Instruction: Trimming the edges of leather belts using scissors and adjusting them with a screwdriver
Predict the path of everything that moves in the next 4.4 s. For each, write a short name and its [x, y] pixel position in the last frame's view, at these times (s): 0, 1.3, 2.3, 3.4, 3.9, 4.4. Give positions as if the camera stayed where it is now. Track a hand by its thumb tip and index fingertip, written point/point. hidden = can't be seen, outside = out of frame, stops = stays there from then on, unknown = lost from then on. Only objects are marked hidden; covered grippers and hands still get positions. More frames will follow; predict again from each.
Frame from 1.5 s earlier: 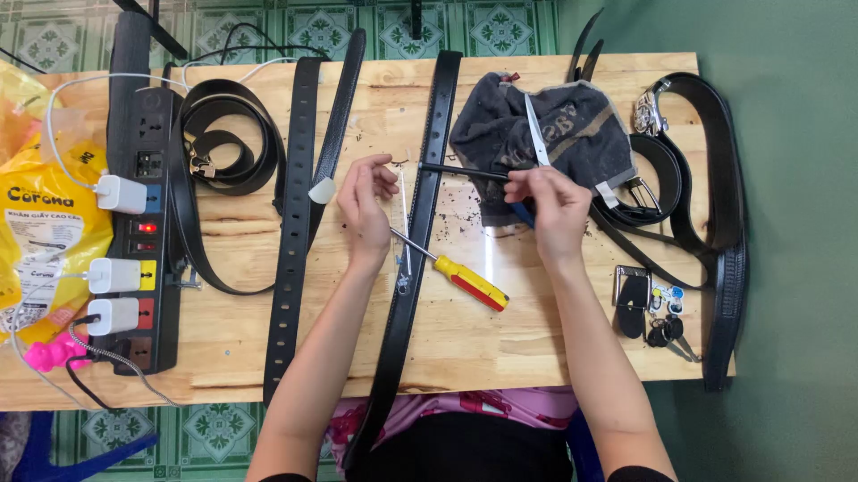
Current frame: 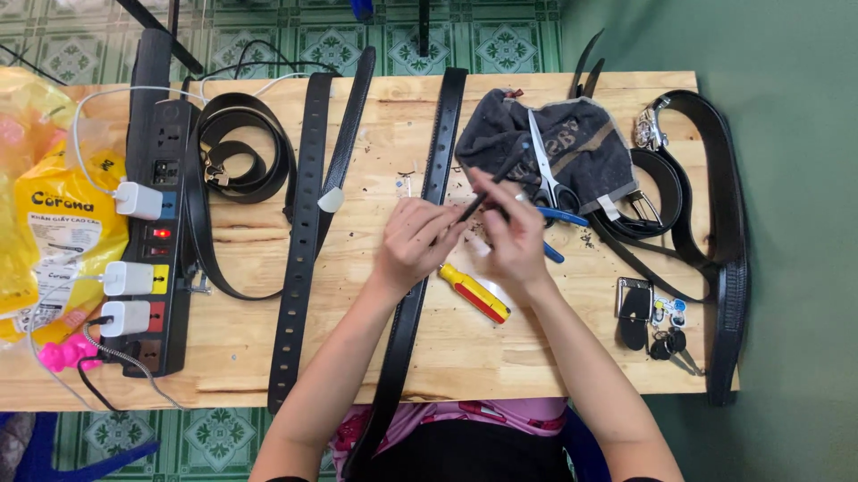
black pen: [491, 186] [533, 176] [522, 194] [517, 202] [505, 231] [527, 196]
left hand: [466, 219]/[463, 212] [422, 195]/[437, 189] [421, 195]/[441, 187] [422, 197]/[446, 188] stops
right hand: [483, 212]/[473, 179] [597, 174]/[537, 150] [569, 173]/[511, 173] [579, 175]/[529, 203] [500, 231]/[492, 188] [526, 207]/[539, 181]

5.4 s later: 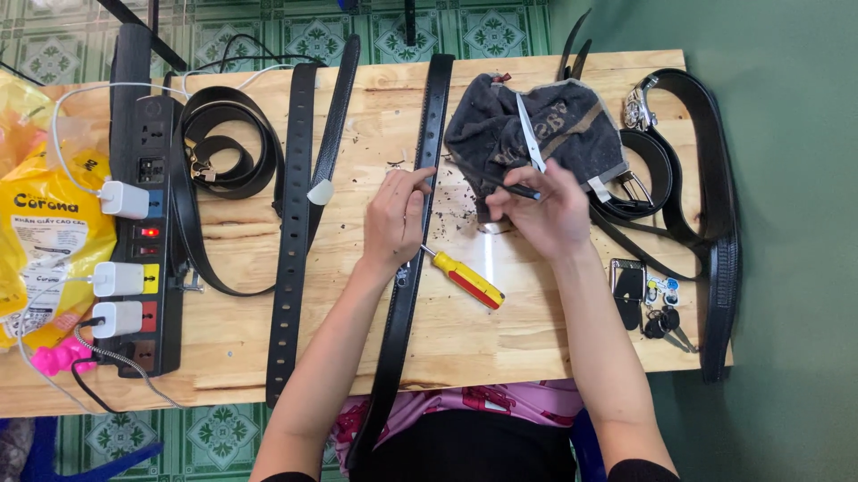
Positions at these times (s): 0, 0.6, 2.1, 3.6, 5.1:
black pen: [512, 189] [508, 224] [462, 196] [500, 172] [512, 170]
left hand: [415, 190]/[437, 173] [416, 190]/[437, 175] [403, 178]/[422, 172] [382, 169]/[413, 162] [398, 178]/[425, 173]
right hand: [555, 166]/[509, 180] [526, 190]/[517, 181] [463, 212]/[467, 200] [503, 190]/[521, 176] [537, 170]/[508, 158]

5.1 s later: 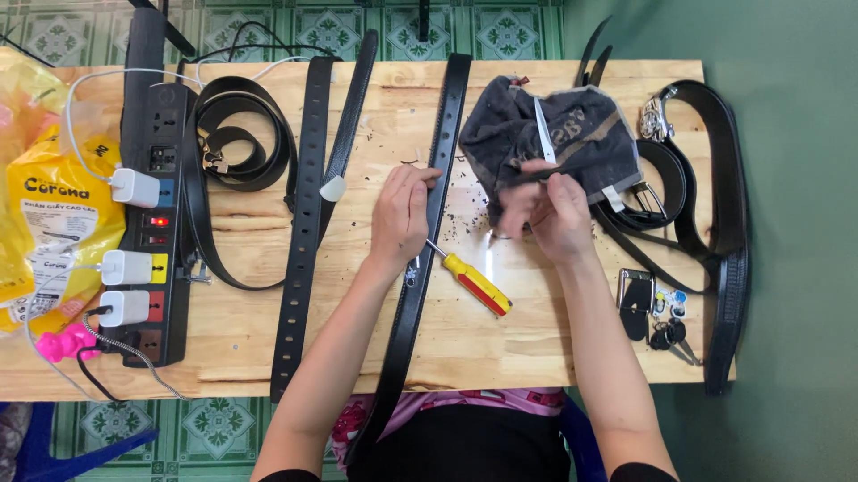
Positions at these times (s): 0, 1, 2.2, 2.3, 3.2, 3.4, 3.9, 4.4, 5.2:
black pen: [530, 178] [548, 163] [448, 159] [448, 159] [453, 185] [445, 182] [443, 179] [431, 199] [457, 203]
left hand: [417, 181]/[443, 177] [421, 182]/[443, 178] [446, 196]/[443, 168] [452, 205]/[454, 174] [434, 210]/[437, 175] [434, 209]/[435, 174] [432, 208]/[433, 180] [431, 209]/[428, 176] [453, 202]/[448, 190]
right hand: [555, 178]/[525, 165] [556, 165]/[533, 162] [544, 175]/[529, 173] [514, 182]/[500, 181] [471, 199]/[469, 191] [468, 199]/[470, 193] [468, 196]/[469, 191] [455, 208]/[455, 208] [463, 205]/[466, 199]

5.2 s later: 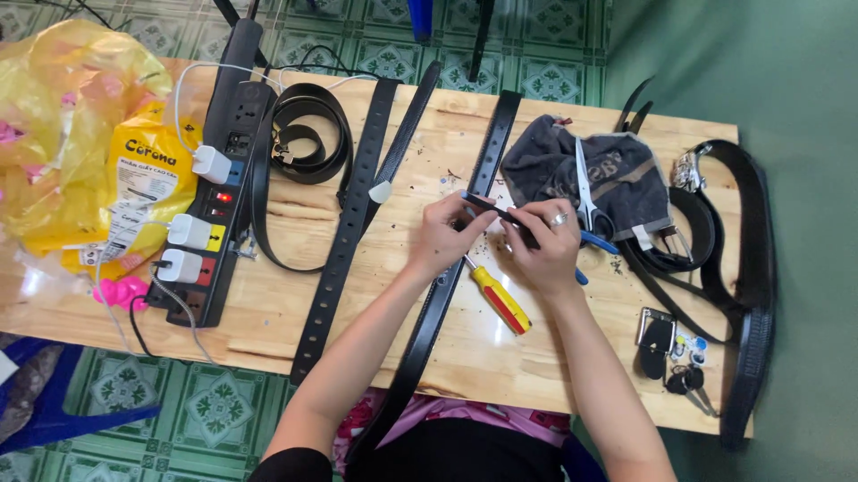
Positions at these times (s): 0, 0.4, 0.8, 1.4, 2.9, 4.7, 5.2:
black pen: [499, 213] [488, 212] [532, 137] hidden hidden [444, 189] [437, 180]
left hand: [494, 212]/[491, 201] [488, 222]/[489, 202] [382, 171]/[386, 160] [380, 167]/[395, 162] [381, 170]/[407, 161] [389, 171]/[405, 167] [420, 183]/[423, 173]
right hand: [504, 216]/[508, 210] [508, 214]/[510, 214] [555, 144]/[559, 144] [509, 159]/[516, 163] [497, 155]/[518, 147] [533, 182]/[527, 174] [488, 213]/[484, 185]

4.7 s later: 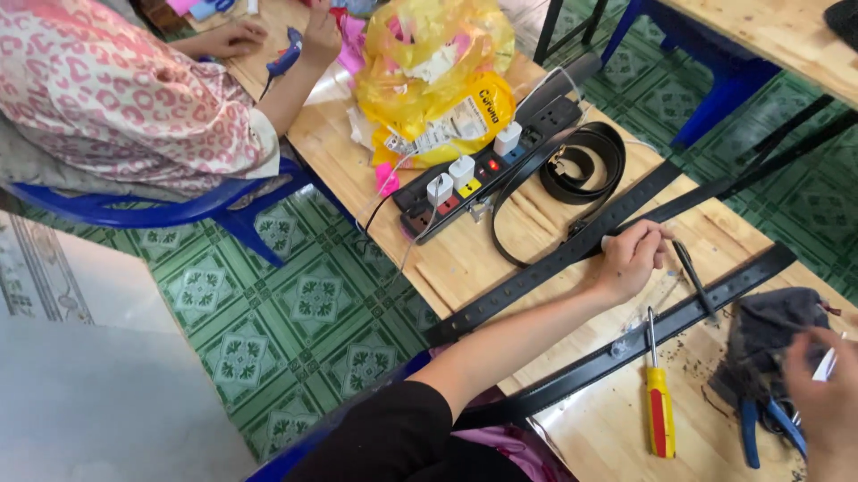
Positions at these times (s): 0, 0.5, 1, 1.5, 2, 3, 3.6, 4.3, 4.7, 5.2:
black pen: [694, 281] [693, 270] [692, 259] [682, 260] [683, 254] stops
clear plastic ruler: [648, 313] [648, 313] [648, 313] [638, 321] [635, 306] [757, 317] outside outside outside outside
left hand: [655, 234]/[670, 241] [674, 262]/[686, 256] [663, 281]/[686, 271] [678, 297]/[672, 280] [667, 268]/[676, 254] [691, 284]/[700, 267] [655, 233]/[670, 228] [653, 229]/[672, 231] [657, 231]/[677, 234] [658, 232]/[679, 236]
right hand: [789, 337]/[789, 326] [712, 330]/[728, 305] [677, 357]/[687, 331] [698, 355]/[691, 348] [702, 357]/[695, 350] [800, 336]/[795, 340] outside outside outside outside

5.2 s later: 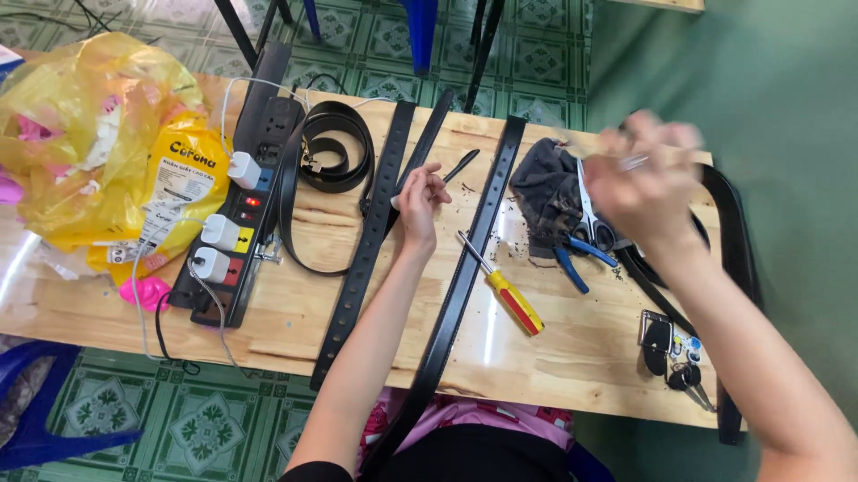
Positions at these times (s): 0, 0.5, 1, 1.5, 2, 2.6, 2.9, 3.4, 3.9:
clear plastic ruler: [575, 141] [578, 150] [580, 182] [583, 214] [533, 239] [547, 230] [535, 237] [544, 232] [555, 225]
right hand: [597, 153]/[602, 160] [624, 136]/[620, 140] [576, 183]/[582, 190] [592, 215]/[592, 217] [548, 225]/[551, 234] [561, 235]/[562, 232] [566, 244]/[572, 245] [575, 243]/[578, 242] [577, 227]/[580, 231]

